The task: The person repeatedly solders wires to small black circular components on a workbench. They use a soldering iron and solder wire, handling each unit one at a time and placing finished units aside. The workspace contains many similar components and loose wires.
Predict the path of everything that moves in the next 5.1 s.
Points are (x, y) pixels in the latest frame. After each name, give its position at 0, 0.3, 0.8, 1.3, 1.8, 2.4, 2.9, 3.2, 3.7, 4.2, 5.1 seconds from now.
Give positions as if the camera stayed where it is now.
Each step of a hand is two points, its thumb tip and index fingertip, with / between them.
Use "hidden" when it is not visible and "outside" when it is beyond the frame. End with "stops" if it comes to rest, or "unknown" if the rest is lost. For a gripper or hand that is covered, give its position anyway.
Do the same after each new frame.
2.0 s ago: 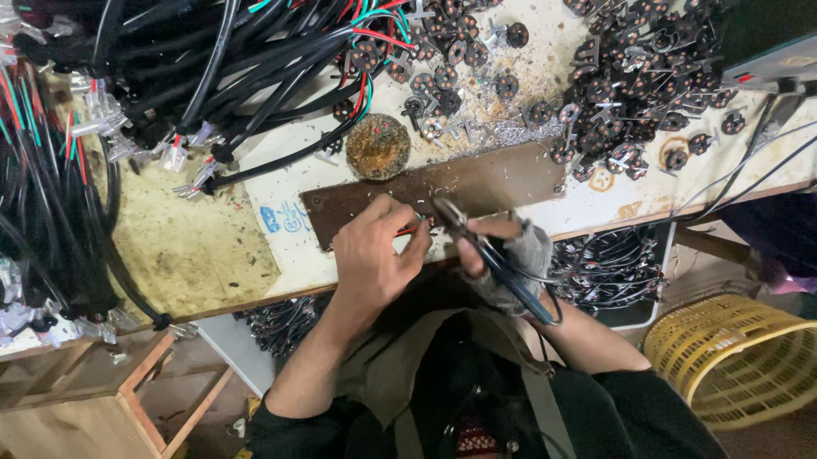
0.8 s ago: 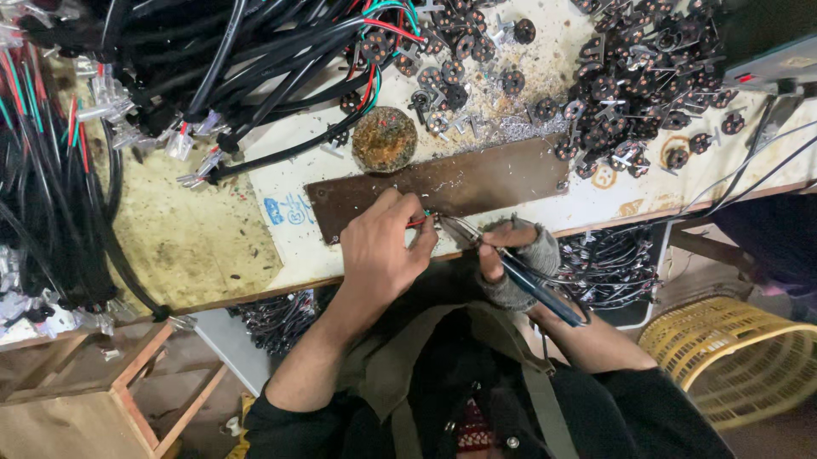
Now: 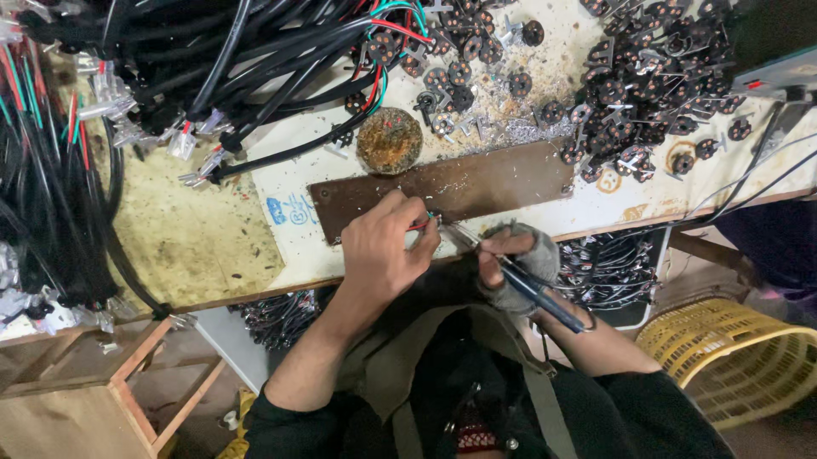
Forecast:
blue-handled soldering iron: (513, 274) (507, 280) (507, 281) (581, 173) (624, 127) (587, 174) (569, 200) (553, 216) (484, 231) (551, 213) (501, 222)
black cable with red and green wires: (417, 226) (417, 225) (416, 227) (414, 224) (413, 225) (415, 224) (416, 224) (416, 226) (416, 222) (417, 224) (144, 233)
small black round component: hidden hidden hidden hidden hidden hidden hidden (488, 195) (455, 210) (497, 187) (449, 199)
left hand: (434, 222)/(416, 227) (434, 223)/(417, 227) (434, 221)/(418, 221) (433, 221)/(415, 227) (432, 221)/(416, 227) (434, 219)/(418, 225) (434, 220)/(417, 224) (434, 221)/(417, 226) (432, 220)/(416, 222) (435, 221)/(418, 226) (399, 172)/(321, 84)
right hand: (480, 250)/(487, 271) (479, 249)/(484, 256) (473, 262)/(485, 245) (545, 148)/(573, 143) (611, 80)/(642, 79) (551, 135)/(595, 142) (525, 164)/(568, 152) (503, 188)/(543, 171) (491, 223)/(476, 192) (515, 189)/(549, 173) (453, 217)/(495, 191)

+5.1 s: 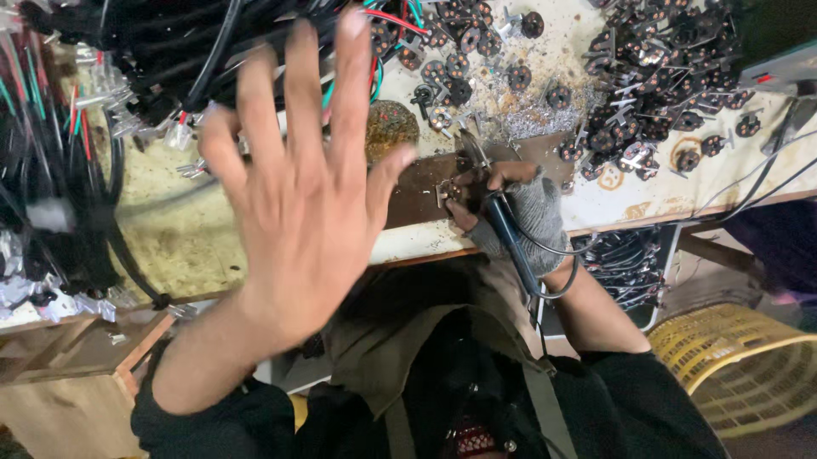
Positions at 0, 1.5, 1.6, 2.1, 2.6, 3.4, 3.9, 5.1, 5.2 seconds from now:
blue-handled soldering iron: (500, 217) (515, 215) (530, 208) (521, 207) (509, 222) (485, 227) (525, 258) (510, 260) (517, 259)
black cable with red and green wires: hidden (424, 220) (423, 251) (426, 226) (402, 233) (361, 182) (415, 214) (416, 204) (416, 206)
left hand: (397, 159)/(321, 69) (370, 244)/(373, 225) (427, 265)/(420, 252) (439, 220)/(440, 210) (428, 215)/(423, 208) (394, 177)/(379, 178) (441, 210)/(432, 205) (444, 203)/(431, 199) (445, 204)/(432, 199)
right hand: (453, 211)/(495, 186) (486, 208)/(515, 191) (478, 204)/(500, 190) (470, 205)/(517, 181) (459, 216)/(503, 193) (446, 216)/(478, 197) (502, 237)/(517, 225) (492, 235)/(502, 228) (490, 231)/(502, 223)

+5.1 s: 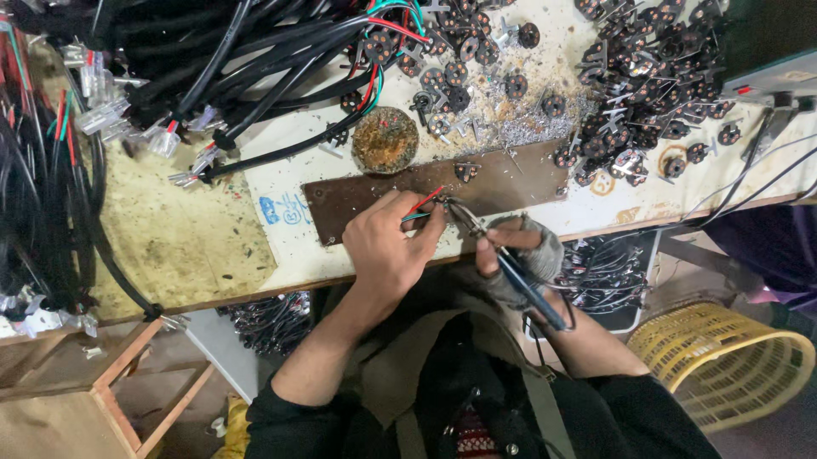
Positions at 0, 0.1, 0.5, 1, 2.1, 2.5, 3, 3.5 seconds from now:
blue-handled soldering iron: (507, 264) (514, 263) (508, 269) (515, 263) (505, 214) (508, 227) (502, 236) (507, 205)
right hand: (488, 240)/(499, 233) (486, 235)/(498, 227) (491, 240)/(499, 234) (488, 240)/(500, 235) (483, 190)/(495, 178) (493, 193)/(478, 174) (501, 208)/(479, 177) (505, 180)/(499, 158)

